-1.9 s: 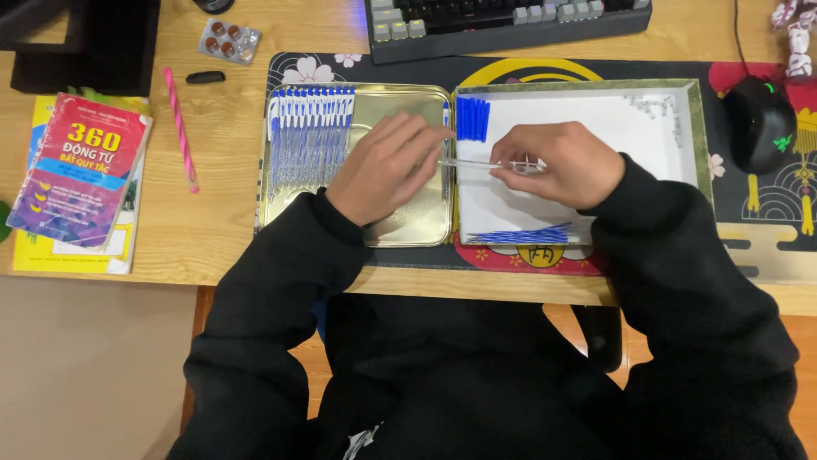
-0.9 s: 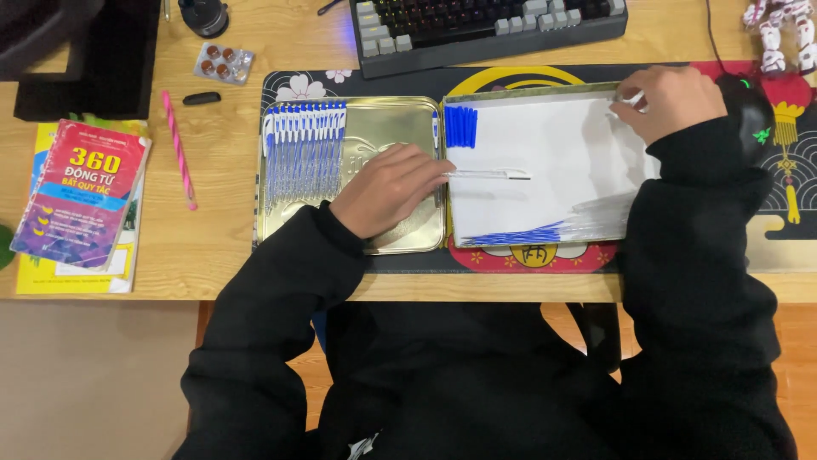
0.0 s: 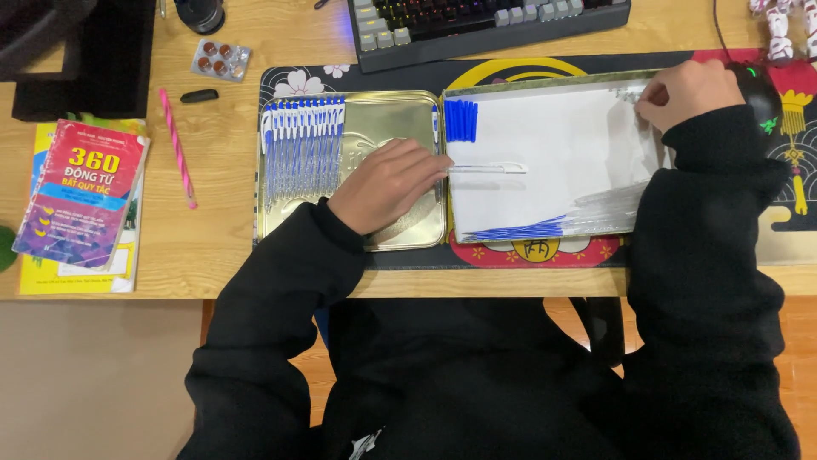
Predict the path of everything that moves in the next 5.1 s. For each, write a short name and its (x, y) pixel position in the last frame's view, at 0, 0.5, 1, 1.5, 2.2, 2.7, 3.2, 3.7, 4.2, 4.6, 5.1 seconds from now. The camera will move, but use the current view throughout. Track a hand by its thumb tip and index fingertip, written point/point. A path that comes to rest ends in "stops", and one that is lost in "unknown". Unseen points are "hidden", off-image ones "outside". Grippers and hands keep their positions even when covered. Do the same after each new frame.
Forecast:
clear pen barrel with white clip: (471, 167) (470, 164) (473, 149) (472, 142) (473, 142) (458, 128) (463, 133) stops
small metal spring: hidden (630, 119) (554, 120) (525, 127) (525, 128) hidden hidden hidden hidden hidden hidden
thin blue ink refill: hidden hidden hidden hidden hidden hidden hidden hidden (515, 229) (524, 207) (568, 184)
left hand: (441, 179)/(449, 165) (440, 177)/(447, 163) (438, 166)/(442, 154) (435, 163)/(440, 150) (434, 164)/(438, 152) (429, 157)/(437, 145) (430, 159)/(436, 148) (431, 157)/(438, 150) (431, 159)/(439, 152) (431, 160)/(439, 150) (429, 160)/(432, 151)
right hand: (637, 104)/(651, 103) (630, 102)/(658, 108) (567, 125)/(566, 106) (540, 132)/(533, 116) (535, 139)/(524, 120) (504, 209)/(497, 196) (501, 233)/(501, 225) (501, 234)/(500, 226) (496, 228)/(500, 223) (495, 208)/(485, 205) (547, 158)/(533, 146)

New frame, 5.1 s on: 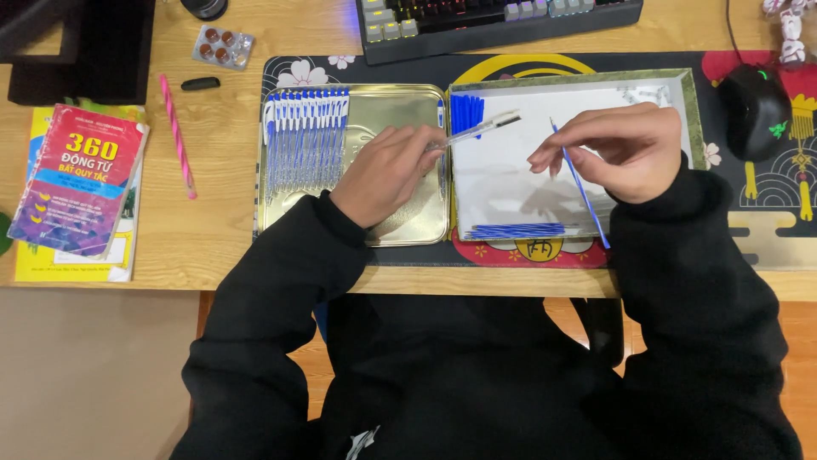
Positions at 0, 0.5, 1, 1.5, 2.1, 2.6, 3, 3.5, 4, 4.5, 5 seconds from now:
clear pen barrel with white clip: (472, 132) (477, 139) (479, 142) (470, 135) (470, 137) (475, 138) (478, 140) (477, 140) (478, 142) (478, 145) (479, 148)
thin blue ink refill: (581, 184) (624, 100) (588, 110) (468, 137) (468, 138) (472, 140) (474, 141) (473, 141) (474, 143) stops
blue pen plunger: hidden hidden hidden (482, 111) (482, 110) (484, 112) (487, 126) (515, 144) (536, 135) stops
right hand: (560, 156)/(546, 144) (568, 117)/(549, 116) (538, 131)/(522, 123) (500, 153)/(493, 136) (498, 160)/(491, 140) (499, 163)/(496, 143) (499, 171)/(497, 149) (517, 147)/(514, 139) (527, 135)/(522, 121) (526, 137)/(522, 127) (524, 144)/(526, 138)

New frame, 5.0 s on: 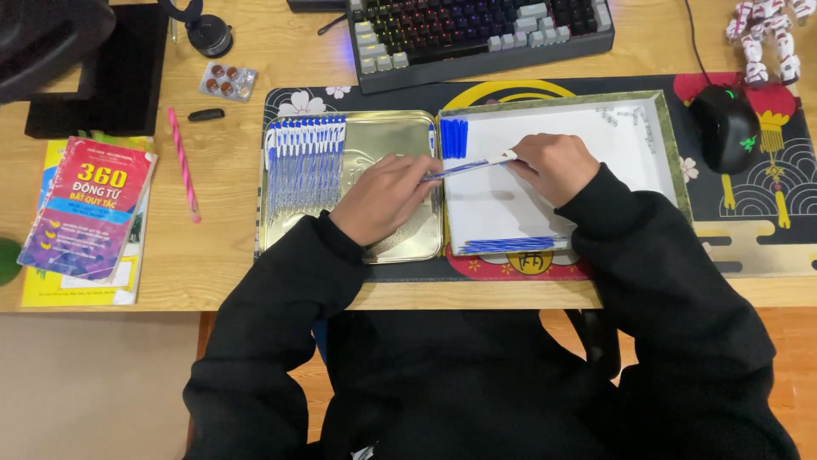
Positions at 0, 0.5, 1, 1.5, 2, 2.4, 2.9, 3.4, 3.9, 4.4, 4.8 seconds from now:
clear pen barrel with white clip: (467, 167) (465, 169) (464, 165) (464, 158) (462, 159) (463, 161) (451, 178) (446, 180) (444, 180) (442, 176) (439, 167)
thin blue ink refill: (463, 167) (461, 169) (460, 165) (460, 160) (458, 160) (460, 161) (447, 179) hidden hidden hidden hidden
blue pen plunger: (518, 150) (517, 147) (552, 132) (544, 138) (539, 137) (536, 141) (520, 156) (513, 171) (507, 177) stops
left hand: (434, 184)/(440, 174) (433, 184)/(440, 173) (427, 176)/(432, 168) (426, 173)/(431, 165) (426, 173)/(432, 163) (426, 174)/(432, 165) (428, 185)/(441, 168) (440, 186)/(449, 177) (436, 183)/(443, 180) (434, 183)/(452, 168) (429, 175)/(452, 160)
right hand: (511, 163)/(512, 157) (511, 154)/(501, 140) (536, 133)/(527, 129) (530, 137)/(521, 135) (524, 138)/(516, 138) (519, 145)/(510, 144) (505, 163)/(494, 162) (497, 181)/(488, 182) (491, 187)/(480, 191) (492, 184)/(479, 181) (488, 186)/(474, 185)

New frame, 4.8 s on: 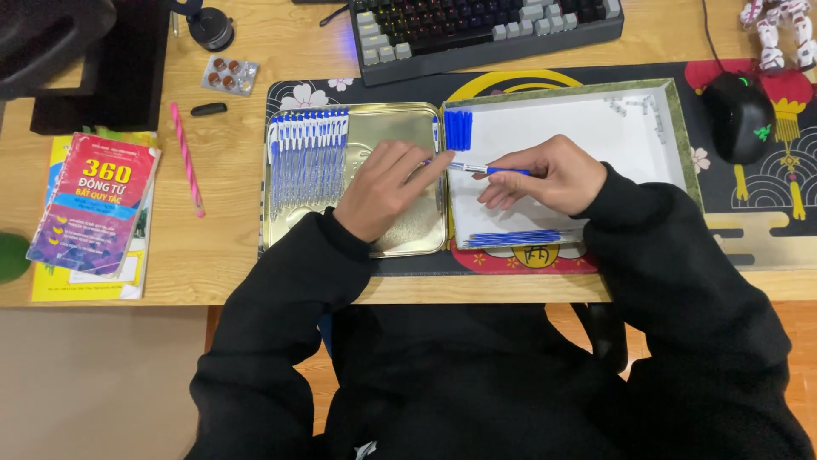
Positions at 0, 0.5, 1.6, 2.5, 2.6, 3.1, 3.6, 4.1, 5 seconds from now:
left hand: (432, 170)/(454, 154) (422, 157)/(442, 151) (443, 170)/(444, 175) (437, 178)/(485, 170) (438, 178)/(484, 170) (433, 176)/(478, 166) (437, 181)/(484, 173) (439, 174)/(468, 159) (430, 170)/(459, 157)
right hand: (492, 181)/(477, 180) (493, 175)/(473, 165) (489, 181)/(465, 196) (504, 154)/(486, 177) (506, 153)/(487, 178) (513, 159)/(493, 189) (510, 166)/(490, 195) (496, 178)/(479, 198) (512, 173)/(489, 169)

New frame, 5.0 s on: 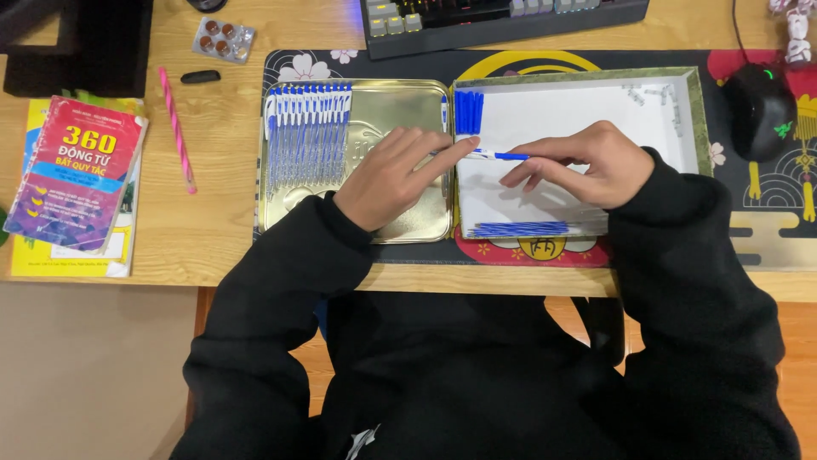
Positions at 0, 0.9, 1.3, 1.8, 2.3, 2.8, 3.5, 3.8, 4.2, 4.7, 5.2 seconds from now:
clear pen barrel with white clip: (447, 151) (451, 153) (456, 161) (459, 167) (459, 172) (448, 146) (356, 131) stops
blue pen plunger: (512, 156) (509, 162) (506, 171) (507, 178) (502, 182) (498, 144) (371, 95) (361, 93) stops
left hand: (443, 155)/(475, 143) (447, 160)/(481, 147) (451, 166)/(484, 155) (454, 173)/(487, 162) (454, 181)/(484, 165) (447, 161)/(466, 140) (360, 130)/(353, 122) (355, 127)/(349, 110) (355, 122)/(348, 98) (357, 112)/(351, 85) (359, 116)/(351, 85)
right hand: (530, 162)/(505, 156) (523, 167)/(501, 179) (508, 176)/(490, 188) (506, 183)/(487, 189) (511, 184)/(484, 173) (520, 146)/(499, 143) (512, 155)/(493, 155) (511, 164)/(490, 164) (509, 162)/(489, 169) (515, 176)/(492, 174) (513, 177)/(490, 175)

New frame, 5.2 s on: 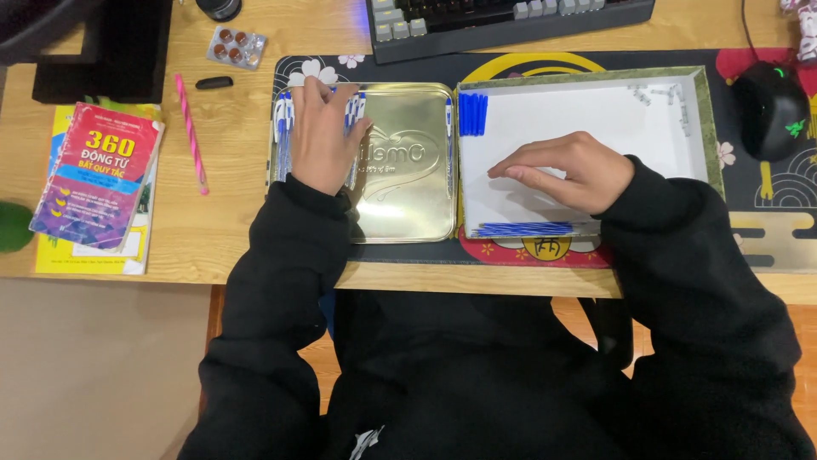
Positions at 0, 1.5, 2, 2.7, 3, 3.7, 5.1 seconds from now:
left hand: (365, 119)/(357, 89) (354, 106)/(348, 86) (354, 106)/(347, 85) (362, 100)/(356, 78) (368, 101)/(364, 76) (380, 104)/(376, 77) (514, 194)/(529, 179)
right hand: (514, 177)/(492, 175) (517, 176)/(497, 171) (516, 197)/(502, 179) (514, 235)/(510, 221) (572, 201)/(559, 178) (617, 195)/(610, 183) (532, 190)/(521, 180)

